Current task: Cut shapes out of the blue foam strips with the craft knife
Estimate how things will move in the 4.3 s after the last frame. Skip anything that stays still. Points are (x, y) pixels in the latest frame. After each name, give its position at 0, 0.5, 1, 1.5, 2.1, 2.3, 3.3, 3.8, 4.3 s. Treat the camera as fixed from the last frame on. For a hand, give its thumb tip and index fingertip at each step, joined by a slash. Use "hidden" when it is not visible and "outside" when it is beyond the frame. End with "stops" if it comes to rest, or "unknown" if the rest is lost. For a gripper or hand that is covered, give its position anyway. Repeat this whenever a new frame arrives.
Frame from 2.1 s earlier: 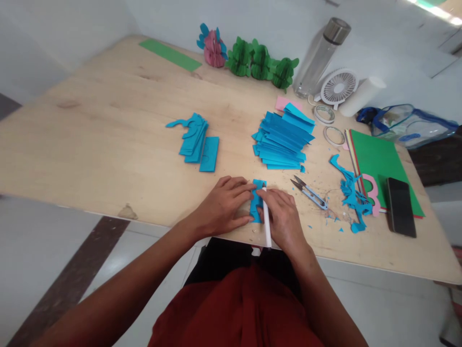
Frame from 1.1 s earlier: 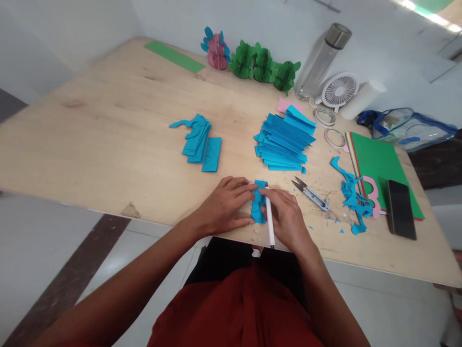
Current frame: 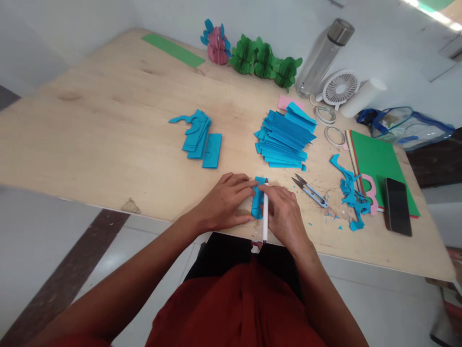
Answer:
white pen-shaped tool: (266, 214) (266, 214) (266, 215) (266, 215) (265, 216) (265, 216) (265, 215) (279, 213) (287, 178)
left hand: (251, 217)/(259, 194) (253, 217)/(259, 194) (251, 209)/(258, 195) stops
right hand: (265, 204)/(255, 189) (265, 204)/(255, 190) (265, 204)/(255, 190) (268, 205)/(255, 190) (266, 205)/(255, 189) (267, 205)/(255, 190) (266, 205)/(256, 187) (268, 198)/(262, 186) (269, 173)/(268, 176)

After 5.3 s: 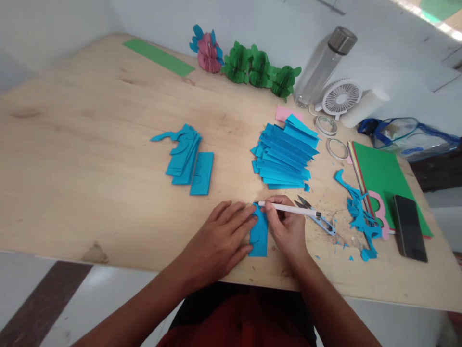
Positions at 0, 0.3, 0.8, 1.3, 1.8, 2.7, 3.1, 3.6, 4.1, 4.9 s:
white pen-shaped tool: (287, 208) (287, 209) (287, 208) (286, 209) (287, 209) (286, 209) (289, 213) (291, 218) (292, 224) (296, 235)
right hand: (267, 204)/(265, 207) (267, 204)/(264, 207) (267, 205)/(265, 206) (266, 205)/(264, 207) (266, 206)/(263, 208) (266, 206)/(264, 209) (269, 208)/(266, 211) (270, 212)/(267, 214) (272, 218)/(269, 218) (275, 226)/(272, 226)

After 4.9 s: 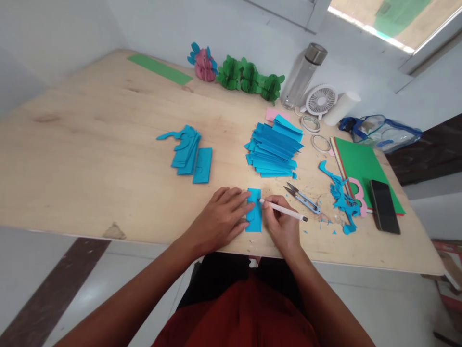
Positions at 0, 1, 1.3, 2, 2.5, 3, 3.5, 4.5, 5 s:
white pen-shaped tool: (283, 210) (283, 220) stops
right hand: (266, 204)/(263, 205) (266, 212)/(263, 213) (268, 209)/(266, 210) (268, 207)/(265, 208) (267, 206)/(265, 208) (267, 206)/(265, 208) (267, 207)/(265, 208) (267, 211)/(264, 214) (266, 211)/(264, 215)

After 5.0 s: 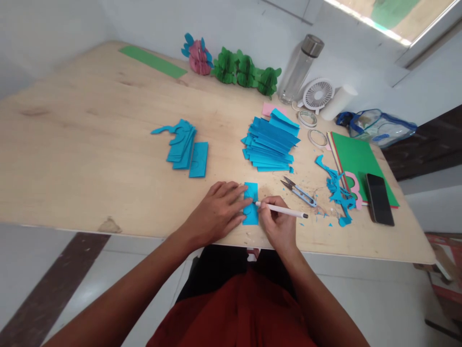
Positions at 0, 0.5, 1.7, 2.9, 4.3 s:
white pen-shaped tool: (281, 209) (283, 209) (284, 211) (285, 218) (285, 229)
right hand: (262, 204)/(260, 208) (264, 203)/(262, 207) (264, 206)/(262, 209) (267, 211)/(265, 214) (268, 219)/(264, 223)

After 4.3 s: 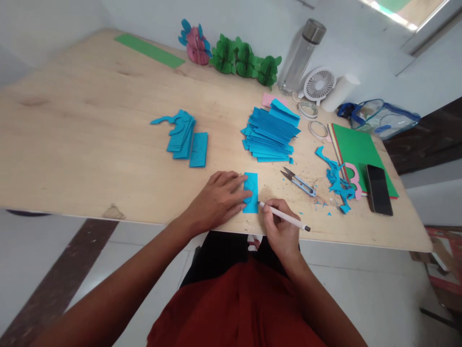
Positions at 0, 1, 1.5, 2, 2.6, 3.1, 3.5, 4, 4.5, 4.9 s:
white pen-shaped tool: (284, 216) (285, 216) (275, 222) (274, 223) (274, 224) (279, 223) (284, 221) (286, 219) (278, 225) (274, 224)
right hand: (267, 207)/(263, 210) (265, 210)/(262, 214) (255, 215)/(252, 218) (255, 215)/(251, 220) (257, 215)/(252, 221) (260, 214)/(256, 218) (265, 213)/(262, 213) (267, 211)/(263, 212) (259, 216)/(256, 218) (257, 215)/(251, 219)

